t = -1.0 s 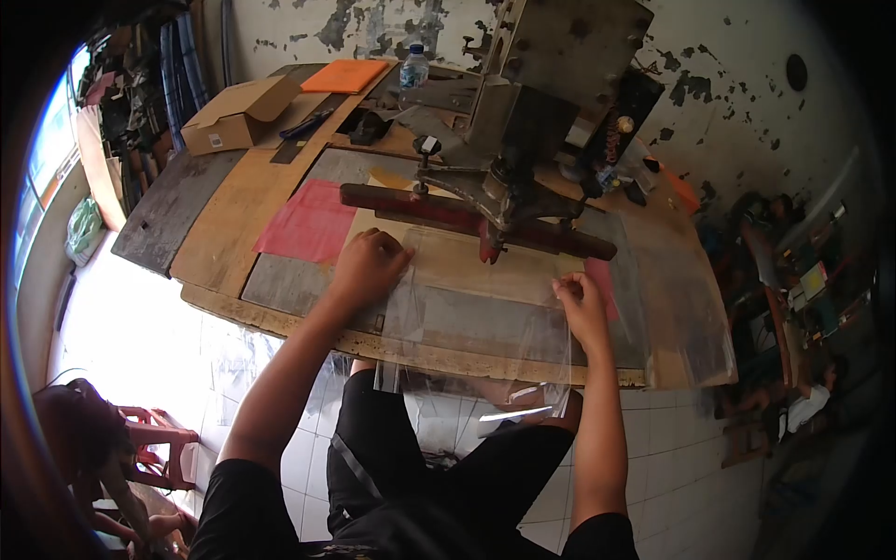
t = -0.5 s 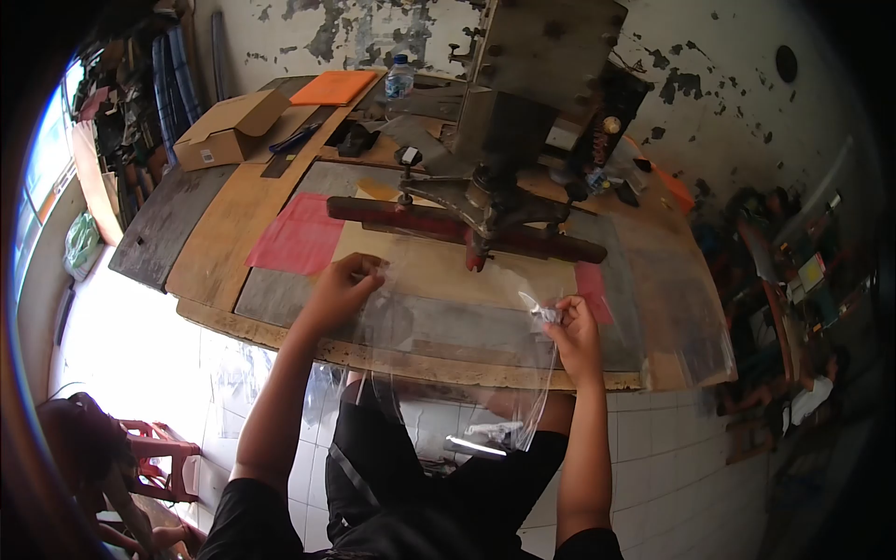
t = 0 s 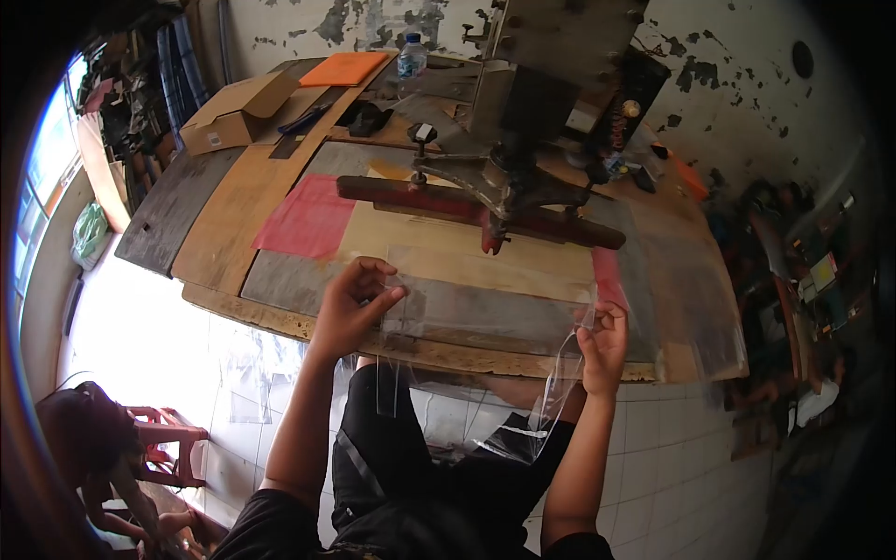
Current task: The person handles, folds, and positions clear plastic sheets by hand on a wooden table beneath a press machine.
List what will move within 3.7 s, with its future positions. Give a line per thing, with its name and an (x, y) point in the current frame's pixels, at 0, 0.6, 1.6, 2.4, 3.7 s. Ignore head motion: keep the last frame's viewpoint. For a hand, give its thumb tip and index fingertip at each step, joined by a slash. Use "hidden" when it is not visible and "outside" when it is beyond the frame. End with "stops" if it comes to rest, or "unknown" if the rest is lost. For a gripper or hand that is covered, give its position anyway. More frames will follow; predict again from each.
clear plastic sheet: (483, 357) (473, 352) (477, 355) (461, 363) (417, 400)
left hand: (399, 292)/(388, 274) (397, 294)/(390, 261) (397, 289)/(392, 263) (348, 322)/(355, 313) (339, 327)/(360, 317)
right hand: (578, 330)/(598, 303) (577, 325)/(593, 302) (571, 326)/(591, 302) (547, 349)/(574, 322) (464, 467)/(469, 448)

